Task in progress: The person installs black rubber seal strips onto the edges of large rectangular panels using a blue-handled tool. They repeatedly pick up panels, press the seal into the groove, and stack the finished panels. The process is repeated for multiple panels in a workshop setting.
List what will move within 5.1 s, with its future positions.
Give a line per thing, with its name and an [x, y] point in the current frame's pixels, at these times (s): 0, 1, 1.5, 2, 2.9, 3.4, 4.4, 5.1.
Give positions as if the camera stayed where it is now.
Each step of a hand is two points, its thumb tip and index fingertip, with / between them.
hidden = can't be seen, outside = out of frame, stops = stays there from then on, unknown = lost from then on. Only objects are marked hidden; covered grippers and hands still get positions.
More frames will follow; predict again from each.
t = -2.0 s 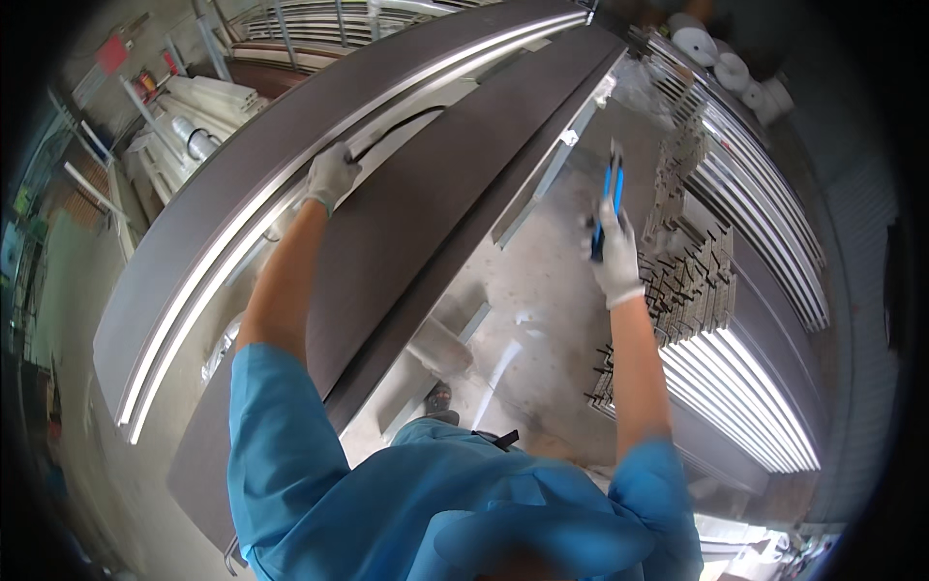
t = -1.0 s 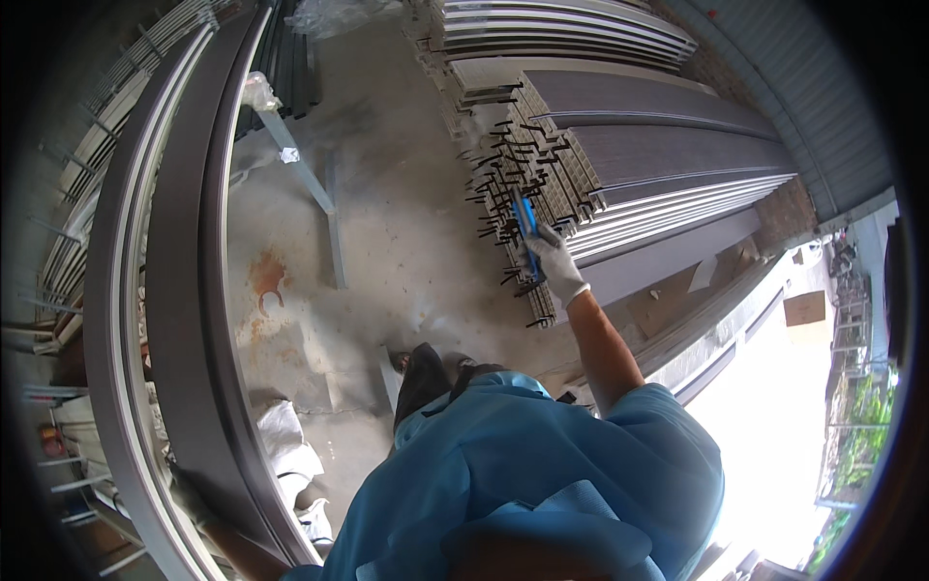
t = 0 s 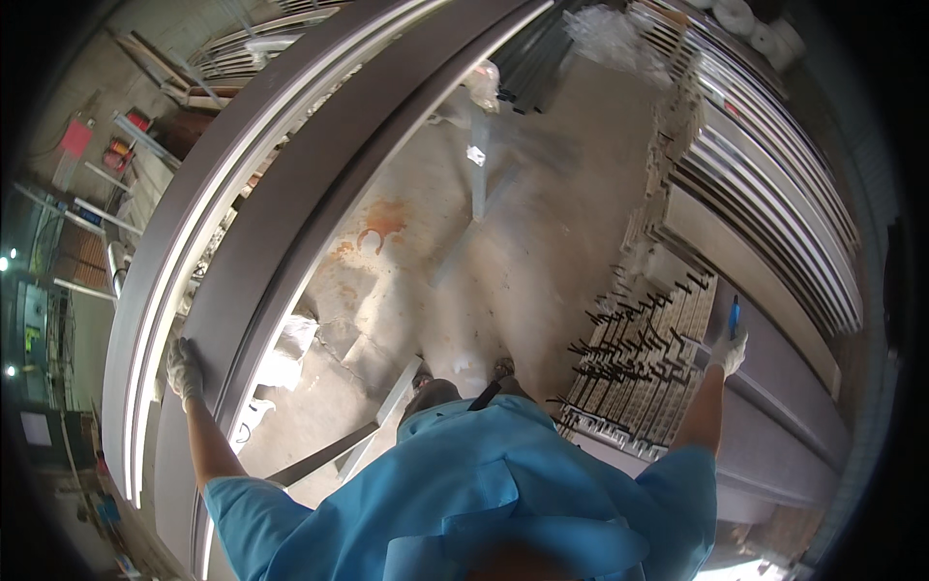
blue-handled tool: [733, 317] [180, 185] [185, 185] [185, 185] [185, 185] [185, 185] hidden hidden
long dark brown panel: [276, 247] [276, 247] [292, 249] [279, 261] [415, 447] [469, 534] [707, 544] [724, 547]
left hand: [182, 337]/[173, 339] [211, 288]/[221, 314] [197, 357]/[201, 362] [179, 368]/[187, 369] [235, 577]/[202, 545] [229, 579]/[210, 547] outside [702, 573]/[697, 549]
right hand: [728, 329]/[738, 328] [196, 186]/[196, 172] [346, 217]/[391, 185] [372, 200]/[355, 206] [562, 420]/[514, 372] [603, 563]/[572, 504] [737, 564]/[726, 536] [726, 565]/[723, 551]

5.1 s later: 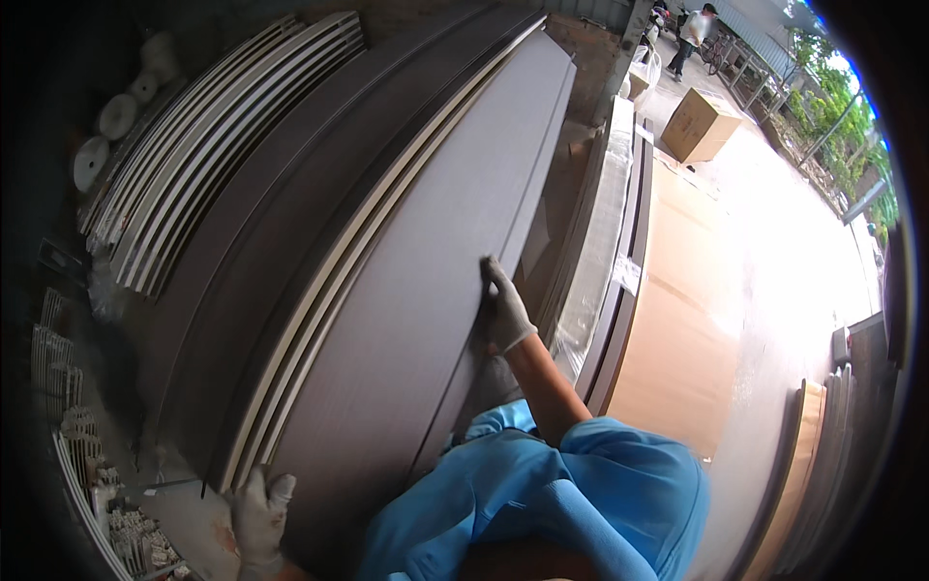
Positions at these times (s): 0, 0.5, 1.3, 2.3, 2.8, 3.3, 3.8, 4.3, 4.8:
long dark brown panel: [406, 312] [476, 316] [488, 300] [476, 322] [469, 335] [466, 330] [462, 319] [484, 260] [484, 260]
left hand: [293, 480]/[277, 472] [388, 344]/[361, 361] [438, 255]/[414, 283] [429, 283]/[421, 295] [424, 299]/[415, 310] [424, 309]/[410, 308] [427, 345]/[412, 345] [461, 270]/[451, 265] [440, 136]/[422, 105]
right hand: [493, 255]/[474, 260] [546, 227]/[530, 242] [542, 194]/[544, 214] [496, 265]/[506, 278] [490, 287]/[502, 297] [486, 287]/[500, 296] [480, 295]/[486, 306] [512, 286]/[519, 291] [542, 212]/[545, 221]

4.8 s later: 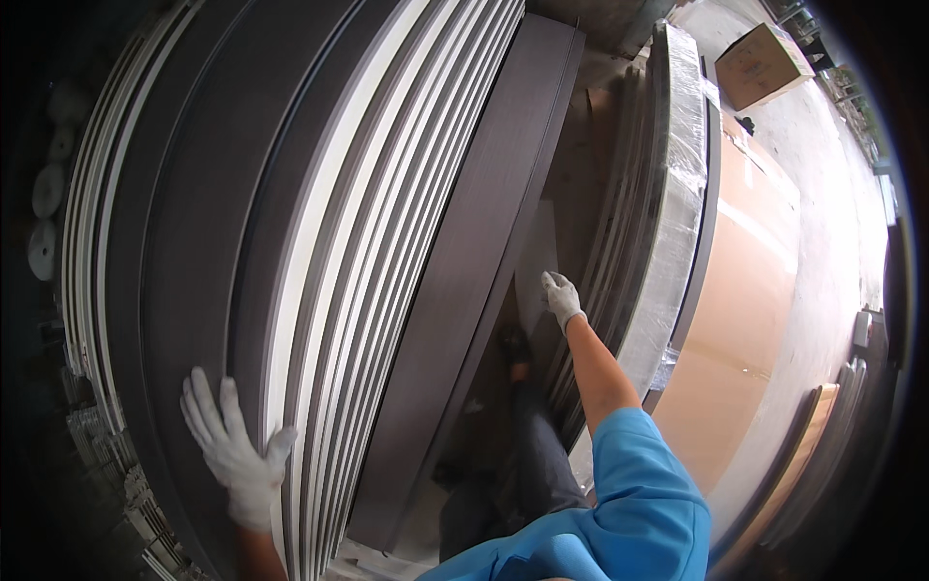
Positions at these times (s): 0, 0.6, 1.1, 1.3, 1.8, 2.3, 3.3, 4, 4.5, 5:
long dark brown panel: [467, 261] [470, 270] [345, 508] [360, 531] [382, 577] [388, 573] outside outside outside hidden
left hand: [295, 429]/[225, 373] [283, 441]/[216, 392] [430, 524]/[379, 509] [422, 536]/[416, 527] [467, 532]/[469, 529] [463, 533]/[465, 530] [430, 566]/[434, 562] unknown
right hand: [544, 275]/[550, 274] [493, 284]/[512, 295] [500, 361]/[509, 358] [448, 430]/[459, 418] [380, 535]/[371, 529] [388, 528]/[378, 525] [401, 505]/[402, 494] [367, 523]/[368, 511] [328, 576]/[330, 568] outside

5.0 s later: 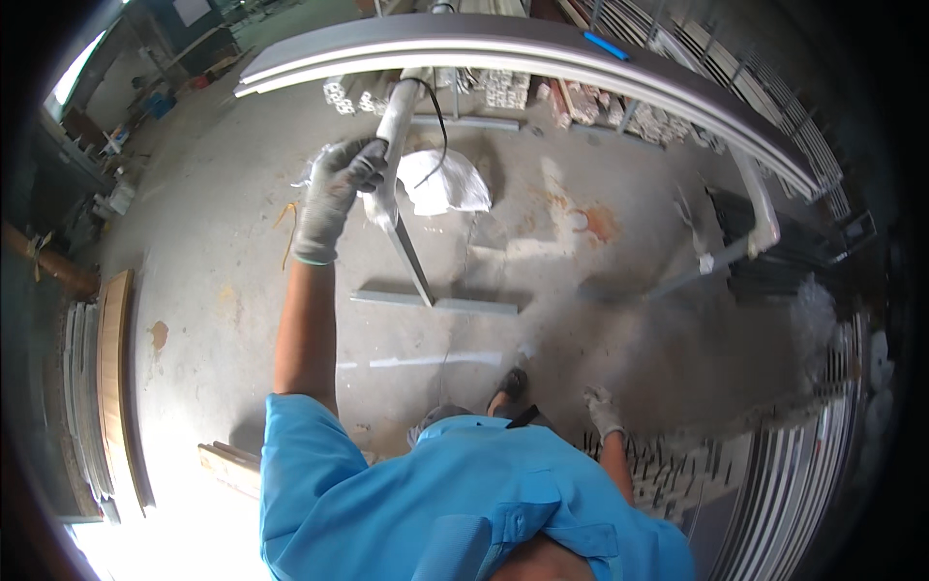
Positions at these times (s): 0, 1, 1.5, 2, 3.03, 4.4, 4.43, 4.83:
long dark brown panel: [530, 44] [530, 44] [530, 44] [485, 64] [489, 110] [603, 111] [603, 111] [627, 120]
black rubber seal strip: [440, 123] [436, 113] [302, 167] [363, 135] [351, 152] [486, 180] [487, 173] [488, 208]
left hand: [380, 149]/[388, 143] [399, 105]/[394, 105] [298, 113]/[319, 112] [320, 88]/[344, 84] [305, 137]/[315, 137] [492, 146]/[522, 154] [487, 142]/[515, 147] [433, 143]/[442, 139]
right hand: [585, 392]/[584, 388] [564, 241]/[566, 245] [583, 87]/[571, 84] [564, 66]/[552, 67] [581, 74]/[570, 79] [726, 183]/[706, 179] [731, 179]/[710, 174] [742, 152]/[728, 146]

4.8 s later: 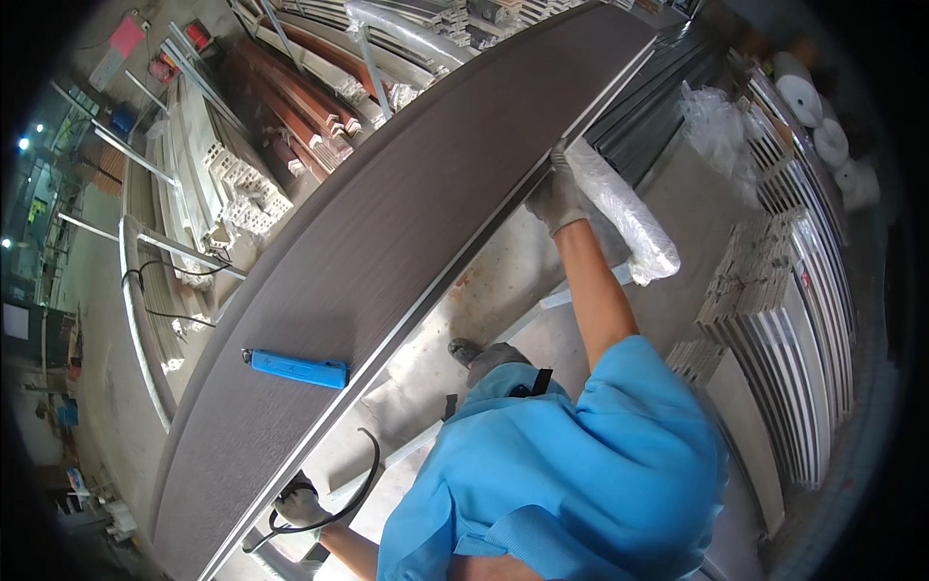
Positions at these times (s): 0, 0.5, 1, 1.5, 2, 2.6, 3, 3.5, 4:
blue-handled tool: [296, 367] [296, 367] [296, 367] [296, 367] [325, 386] [686, 257] [770, 259] [772, 283] [817, 195]
long dark brown panel: [370, 261] [397, 261] [412, 308] [416, 189] stops
black rubber seal strip: [348, 505] [323, 516] [352, 507] [310, 553] [320, 580] [496, 524] [724, 264] [691, 204] [743, 229]
left hand: [265, 487]/[263, 472] [264, 482]/[263, 472] [290, 498]/[284, 492] [333, 544]/[323, 532] [373, 562]/[361, 559] [579, 458]/[591, 421] [730, 294]/[714, 274] [704, 222]/[679, 202] [784, 206]/[790, 191]
right hand: [560, 140]/[530, 139] [585, 178]/[552, 179] [630, 236]/[596, 225] [466, 351]/[463, 311] [343, 406]/[323, 376] [709, 274]/[687, 244] [748, 281]/[765, 252] [776, 270]/[770, 271] [812, 201]/[799, 184]

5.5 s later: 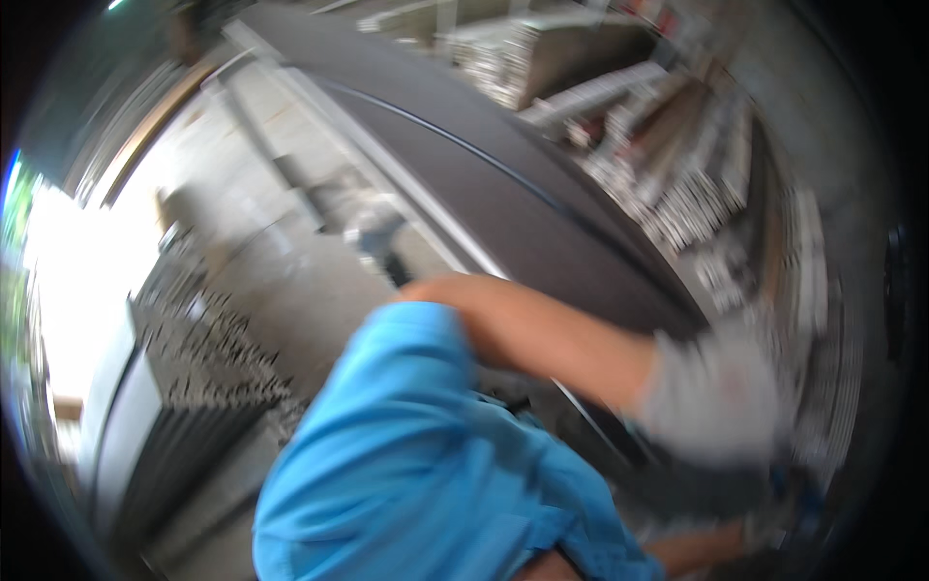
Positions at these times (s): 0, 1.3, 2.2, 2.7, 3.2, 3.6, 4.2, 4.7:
blue-handled tool: [803, 501] [728, 405] [716, 401] [713, 395] [708, 393] [724, 398] [743, 389] [719, 378]
long dark brown panel: [464, 182] [464, 182] [617, 313] [635, 311] [658, 317] [649, 315] [599, 287] [603, 292]
black rubber seal strip: [486, 160] [589, 228] [653, 278] [672, 289] [674, 290] [663, 274] [616, 239] [618, 243]
left hand: [727, 437]/[733, 425] [673, 311]/[677, 307] [696, 381]/[698, 355] [693, 380]/[703, 357] [694, 390]/[705, 363] [684, 353]/[696, 341] [602, 219]/[613, 216] [615, 230]/[608, 224]
right hand: [769, 423]/[776, 411] [716, 393]/[714, 389] [707, 393]/[705, 389] [708, 391]/[706, 383] [703, 392]/[698, 387] [727, 393]/[725, 384] [754, 382]/[746, 375] [719, 382]/[732, 369]

